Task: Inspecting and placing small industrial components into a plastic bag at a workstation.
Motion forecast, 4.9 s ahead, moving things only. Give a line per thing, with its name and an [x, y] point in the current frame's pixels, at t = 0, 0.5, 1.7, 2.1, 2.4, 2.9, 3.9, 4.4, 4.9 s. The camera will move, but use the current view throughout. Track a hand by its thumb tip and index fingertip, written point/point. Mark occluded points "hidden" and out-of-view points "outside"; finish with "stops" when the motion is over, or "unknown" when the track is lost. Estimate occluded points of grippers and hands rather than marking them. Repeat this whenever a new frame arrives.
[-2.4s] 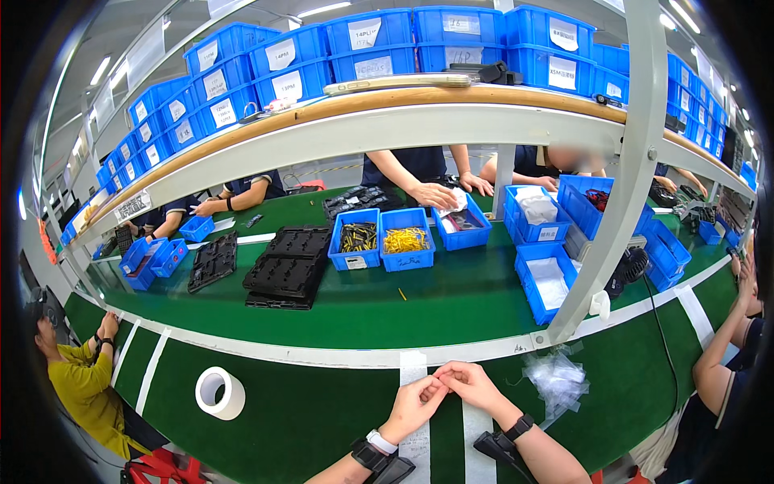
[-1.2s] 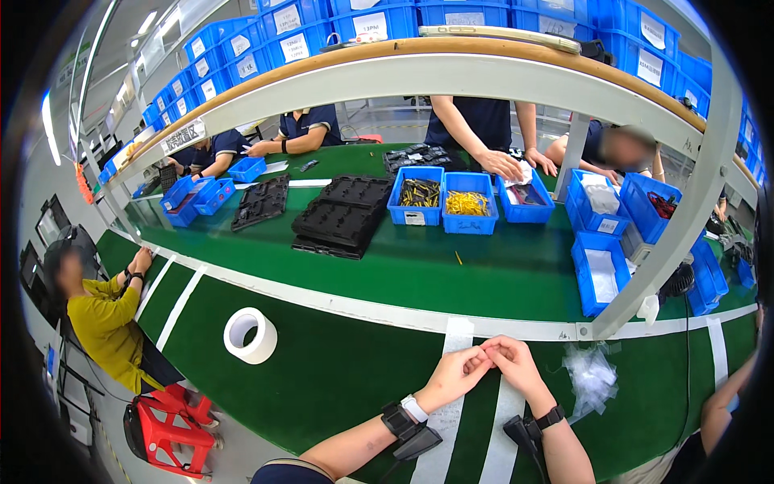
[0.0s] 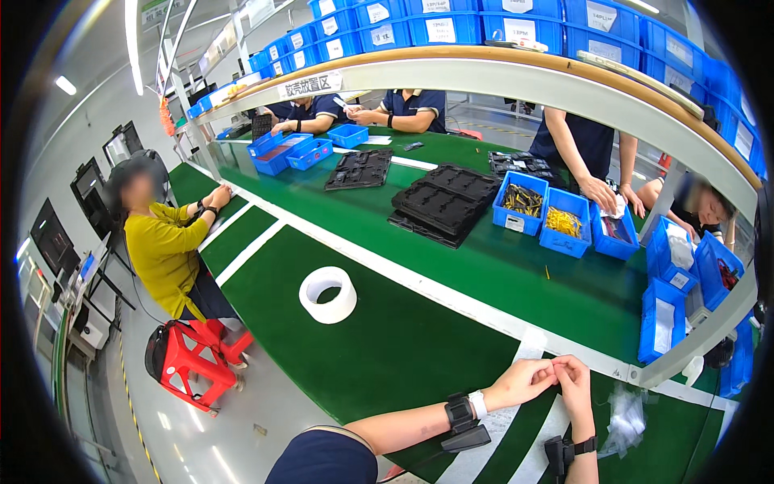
right hand: [556, 365]/[552, 363] [559, 365]/[554, 363] [556, 365]/[552, 363] [556, 365]/[552, 363] [556, 365]/[552, 364] [556, 366]/[551, 364] [564, 363]/[561, 362] [573, 357]/[568, 357] [576, 357]/[571, 357]

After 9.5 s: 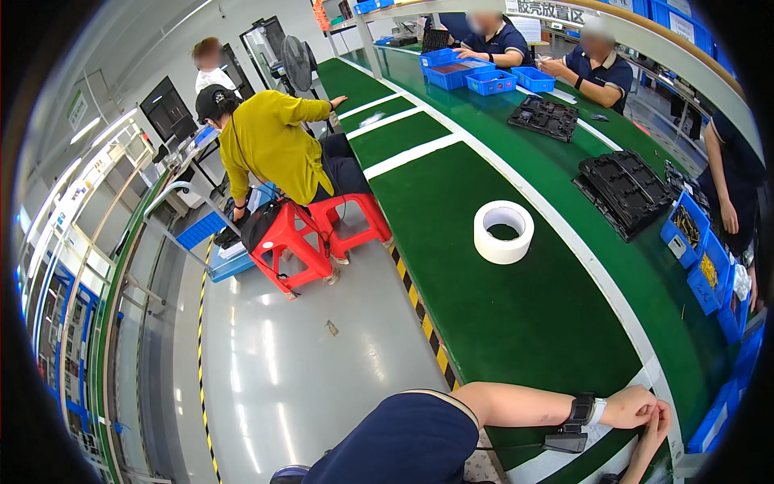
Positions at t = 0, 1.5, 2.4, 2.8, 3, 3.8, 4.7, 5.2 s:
left hand: [647, 415]/[639, 413] [643, 417]/[644, 414] [631, 394]/[624, 394] stops
right hand: [657, 408]/[653, 406] [644, 410]/[645, 405] [636, 385]/[636, 381] stops

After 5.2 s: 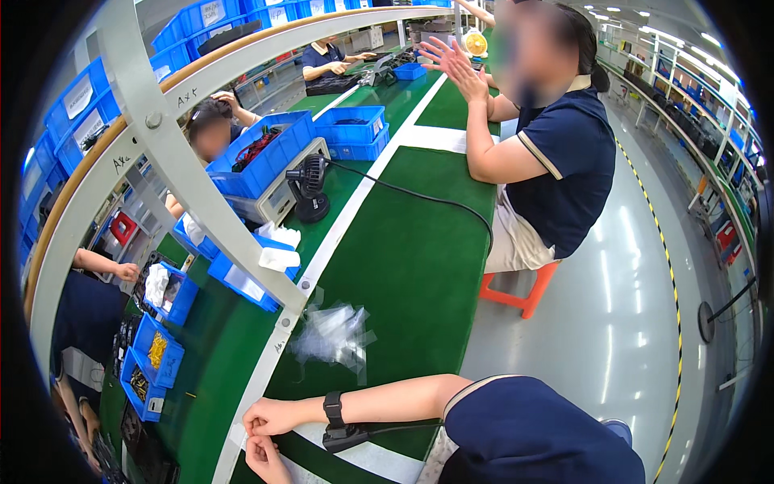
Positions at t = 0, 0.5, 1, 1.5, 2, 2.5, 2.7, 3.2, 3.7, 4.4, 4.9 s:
right hand: [258, 435]/[254, 437] [255, 435]/[253, 435] [259, 436]/[256, 437] [259, 435]/[257, 437] [258, 435]/[256, 436] [257, 434]/[255, 436] [256, 438]/[254, 439] [264, 429]/[259, 428] [268, 419]/[266, 422] stops

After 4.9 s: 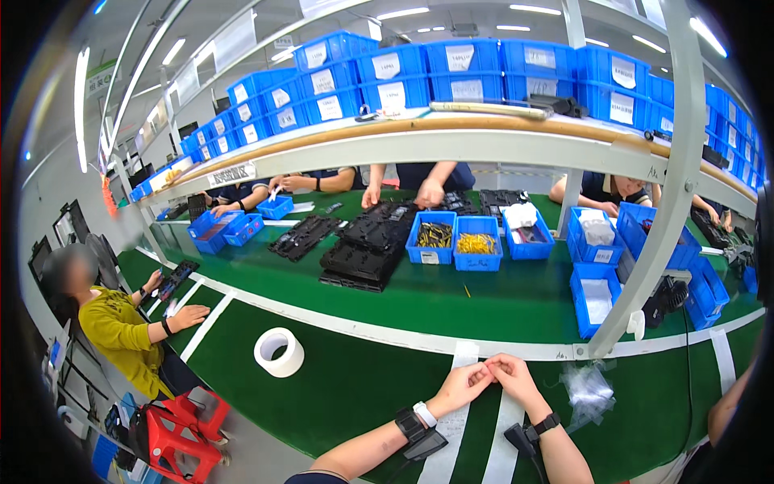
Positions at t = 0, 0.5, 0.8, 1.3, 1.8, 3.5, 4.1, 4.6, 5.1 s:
left hand: [490, 377]/[488, 378] [493, 370]/[492, 374] [490, 365]/[490, 368] [492, 362]/[493, 368] [490, 362]/[493, 371] [495, 360]/[496, 370] stops

